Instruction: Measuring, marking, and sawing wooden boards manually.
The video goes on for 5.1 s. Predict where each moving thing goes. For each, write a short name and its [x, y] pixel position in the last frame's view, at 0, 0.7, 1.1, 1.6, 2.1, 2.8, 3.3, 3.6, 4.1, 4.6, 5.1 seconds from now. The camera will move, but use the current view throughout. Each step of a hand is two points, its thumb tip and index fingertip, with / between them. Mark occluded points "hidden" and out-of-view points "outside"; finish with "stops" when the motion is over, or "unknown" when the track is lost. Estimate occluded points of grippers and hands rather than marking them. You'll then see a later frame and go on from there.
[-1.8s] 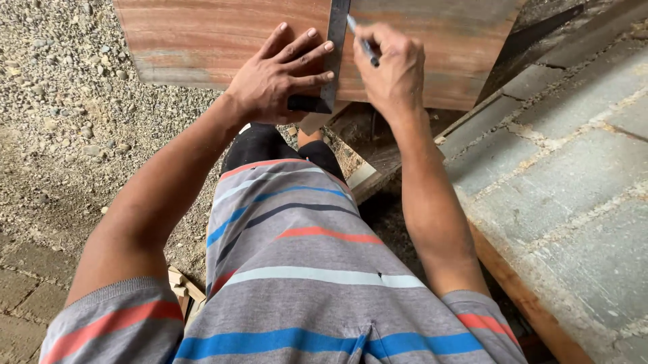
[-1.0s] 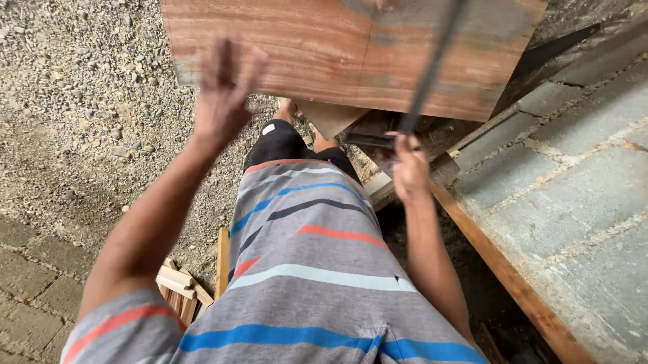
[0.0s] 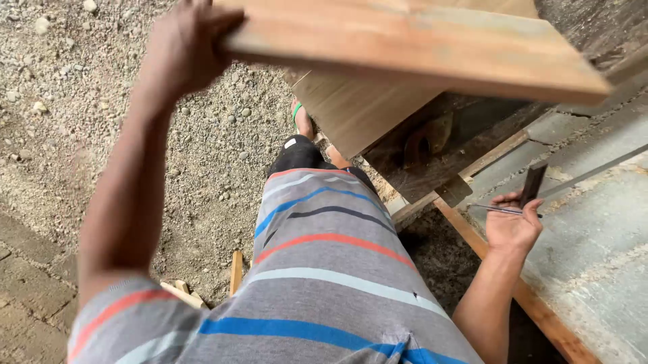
reddish wooden board: [385, 63] [372, 69] [389, 73] [417, 91] [419, 81] [402, 93] [377, 93] [361, 110] [426, 114] [413, 92] [374, 64]
metal try square: [562, 185] [507, 132] [524, 128] [549, 129] [592, 113] [486, 200] [389, 189] [401, 189] [431, 225] [424, 215] [416, 139]
ballpoint pen: [502, 209] [479, 168] [481, 157] [496, 143] [542, 114] [423, 197] [408, 210] [397, 221] [372, 244] [369, 239] hidden
right hand: [535, 196]/[527, 187] [514, 155]/[506, 148] [512, 144]/[494, 139] [532, 137]/[520, 117] [590, 97]/[602, 92] [466, 185]/[476, 182] [364, 192]/[361, 193] [372, 209]/[358, 198] [449, 205]/[436, 204] [435, 192]/[429, 197] [379, 171]/[394, 168]

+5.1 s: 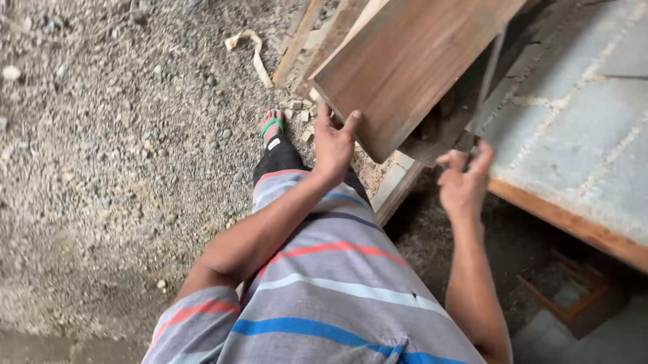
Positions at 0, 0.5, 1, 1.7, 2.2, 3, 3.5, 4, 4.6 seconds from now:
reddish wooden board: [425, 56] [415, 49] [402, 49] [439, 118] [434, 127] [439, 119] [391, 85] [394, 78] [426, 85]
metal try square: [484, 111] [456, 128] [417, 127] [407, 223] [385, 225] [391, 221] [448, 200] [449, 174] [452, 168]
ballpoint pen: hidden hidden hidden hidden hidden hidden [426, 221] [424, 204] [422, 186]
left hand: [357, 110]/[341, 93] [331, 105]/[315, 104] [324, 85]/[291, 78] [360, 183]/[362, 168] [361, 181]/[363, 175] [363, 177]/[371, 145] [312, 132]/[308, 120] [329, 127]/[315, 130] [340, 132]/[341, 142]
right hand: [457, 150]/[466, 142] [455, 146]/[439, 159] [417, 136]/[408, 148] [429, 233]/[430, 261] [409, 238]/[411, 261] [414, 239]/[416, 265] [449, 200]/[436, 210] [449, 175]/[438, 178] [440, 179]/[436, 188]

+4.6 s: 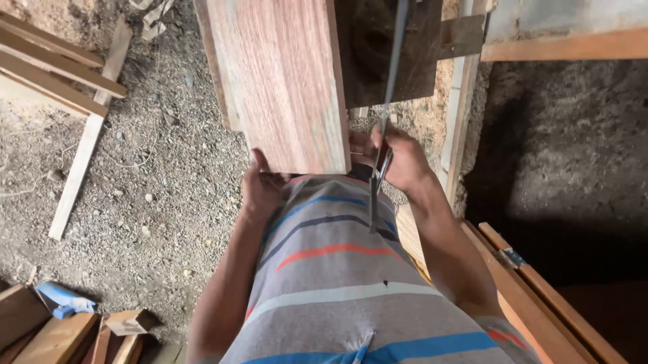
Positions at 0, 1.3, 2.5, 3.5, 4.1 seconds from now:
metal try square: [387, 111] [417, 90] [334, 117] [325, 116] [327, 114]
ballpoint pen: [359, 154] [374, 138] [256, 131] [244, 123] [243, 120]
left hand: [254, 151]/[268, 154] [364, 154]/[365, 143] [251, 118]/[253, 120] [247, 120]/[238, 109] [247, 121]/[238, 109]
right hand: [380, 132]/[379, 146] [407, 100]/[399, 88] [349, 132]/[351, 109] [345, 125]/[338, 105] [345, 124]/[337, 105]

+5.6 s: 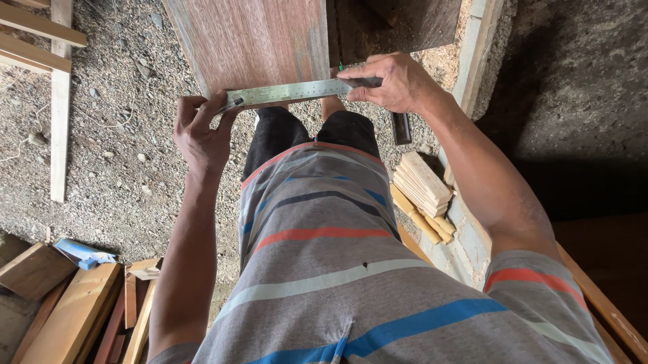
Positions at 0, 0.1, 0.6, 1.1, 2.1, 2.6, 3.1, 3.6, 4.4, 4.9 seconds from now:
metal try square: [326, 88] [326, 89] [326, 88] [319, 91] [307, 94] [305, 97] [307, 94] outside outside outside
ballpoint pen: [229, 106] [231, 107] [230, 105] [210, 155] [210, 148] [210, 150] [158, 142] [151, 72] [171, 12] [173, 6]
left hand: [239, 104]/[223, 94] [239, 104]/[225, 95] [240, 105]/[225, 94] [218, 131]/[207, 124] [215, 133]/[215, 129] [215, 134]/[216, 131] [157, 122]/[158, 115] [154, 69]/[158, 87] outside/[182, 11] outside/[185, 2]
right hand: [350, 100]/[341, 75] [351, 100]/[341, 75] [349, 98]/[335, 77] [344, 101]/[331, 79] [332, 100]/[324, 87] [333, 105]/[326, 91] [344, 102]/[327, 82] outside outside outside

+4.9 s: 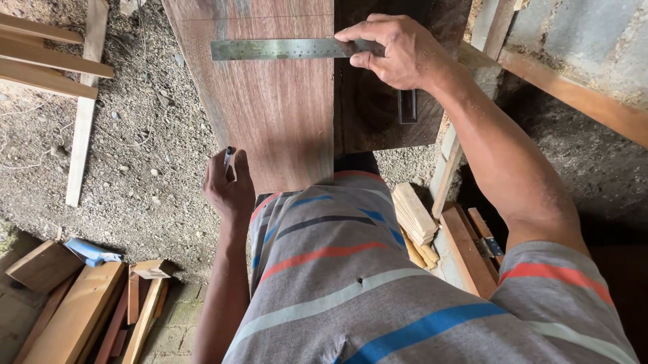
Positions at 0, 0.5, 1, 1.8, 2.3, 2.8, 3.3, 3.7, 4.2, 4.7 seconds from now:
metal try square: [319, 49] [320, 49] [317, 50] [314, 53] [310, 52] [316, 51] [322, 44] outside outside outside
ballpoint pen: [228, 159] [229, 160] [195, 156] [188, 102] [187, 111] [183, 132] [202, 162] [224, 208] [236, 201] [214, 223]
wooden-handled handsaw: [377, 96] [377, 96] [377, 96] [377, 96] [377, 96] [377, 96] [377, 96] [377, 96] [377, 96] [377, 14]
left hand: [240, 152]/[235, 152] [242, 153]/[237, 154] [207, 120]/[199, 115] [200, 88]/[195, 83] [197, 95]/[195, 94] [180, 120]/[187, 106] [203, 160]/[206, 146] [232, 191]/[235, 205] [248, 188]/[254, 200] [216, 208]/[222, 209]
right hand: [355, 61]/[339, 35] [355, 62]/[340, 37] [349, 64]/[335, 36] [346, 68]/[333, 43] [346, 69]/[332, 42] [349, 63]/[336, 38] [357, 54]/[345, 31] outside [387, 49]/[427, 20] [354, 156]/[374, 133]

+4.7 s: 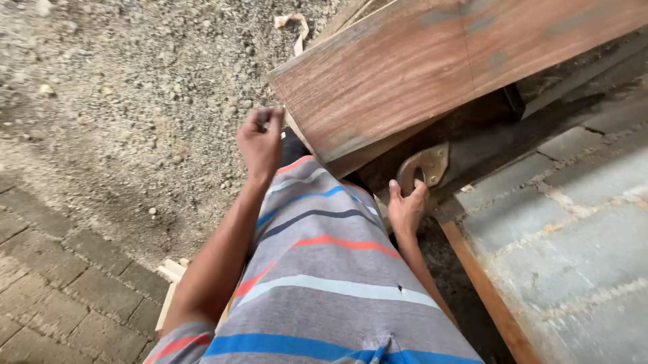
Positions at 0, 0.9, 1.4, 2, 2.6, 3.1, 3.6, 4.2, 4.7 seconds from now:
ballpoint pen: [263, 121] [220, 116] [238, 89] [238, 89] [244, 86] [243, 86] [245, 85] [242, 83] [206, 48]
wooden-handled handsaw: [491, 131] [256, 106] [265, 85] [267, 79] [277, 76] [280, 64] [271, 63] [271, 54] [315, 65]
left hand: [283, 113]/[284, 119] [241, 132]/[249, 121] [257, 106]/[259, 99] [259, 100]/[261, 97] [262, 97]/[260, 99] [264, 98]/[265, 96] [265, 98]/[265, 97] [264, 94]/[265, 96] [222, 56]/[231, 56]
right hand: [392, 185]/[414, 184] [427, 80]/[445, 71] [423, 29]/[451, 9] [427, 21]/[451, 7] [434, 24]/[455, 6] [427, 25]/[452, 8] [422, 21]/[428, 14] [384, 39]/[420, 21] [393, 38]/[430, 16]

